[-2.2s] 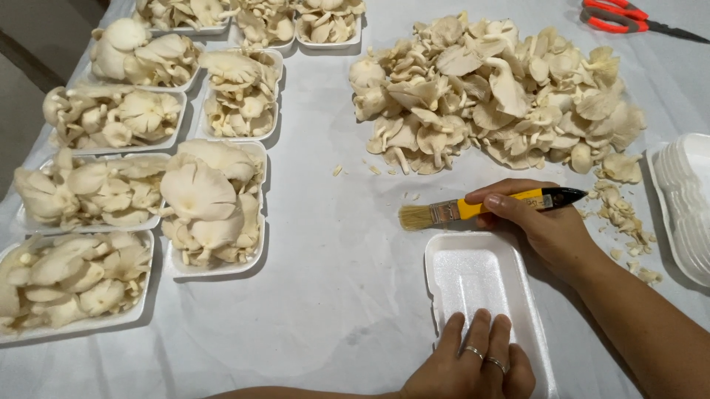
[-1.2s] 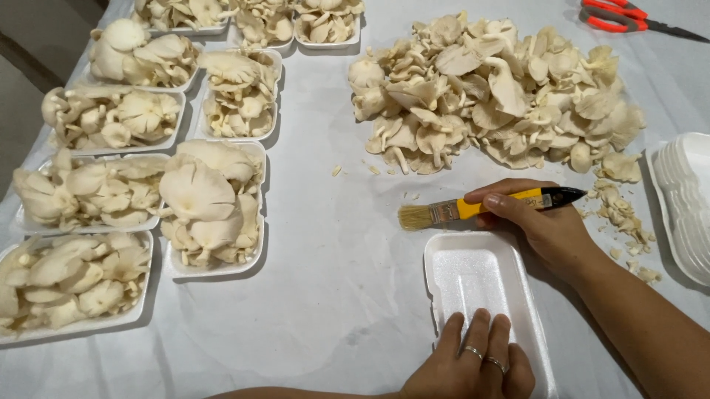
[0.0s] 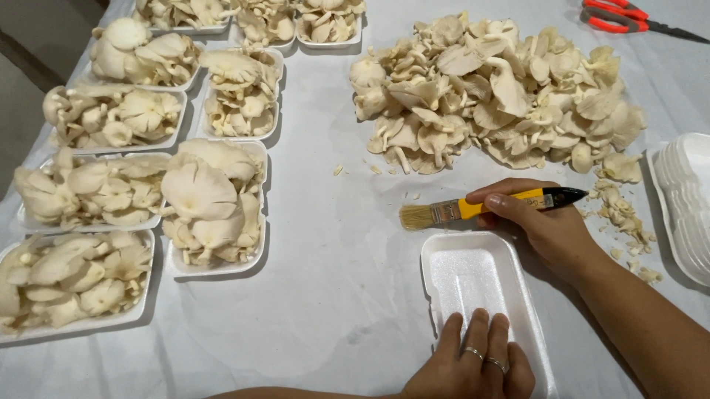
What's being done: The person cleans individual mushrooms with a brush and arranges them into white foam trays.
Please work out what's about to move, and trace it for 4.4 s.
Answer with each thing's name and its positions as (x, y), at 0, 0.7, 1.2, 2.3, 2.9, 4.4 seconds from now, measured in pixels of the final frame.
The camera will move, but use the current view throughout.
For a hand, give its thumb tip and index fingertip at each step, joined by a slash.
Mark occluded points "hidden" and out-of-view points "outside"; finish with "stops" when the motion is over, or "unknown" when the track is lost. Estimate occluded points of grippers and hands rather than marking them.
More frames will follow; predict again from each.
yellow-handled brush: (494, 206) (518, 183) (522, 180) stops
empty white foam tray: (485, 316) (458, 311) (452, 308) stops
small oyster mushroom: hidden hidden hidden (394, 139) (436, 165) (437, 167)
left hand: (515, 351)/(512, 347) (493, 344)/(488, 336) (438, 226)/(434, 228) (386, 151)/(392, 135) (433, 181)/(450, 152) (430, 169)/(439, 155)
right hand: (488, 199)/(474, 198) (523, 171)/(506, 172) (529, 167)/(512, 168) (534, 166)/(515, 167) (527, 181)/(520, 166) (530, 180)/(513, 167)

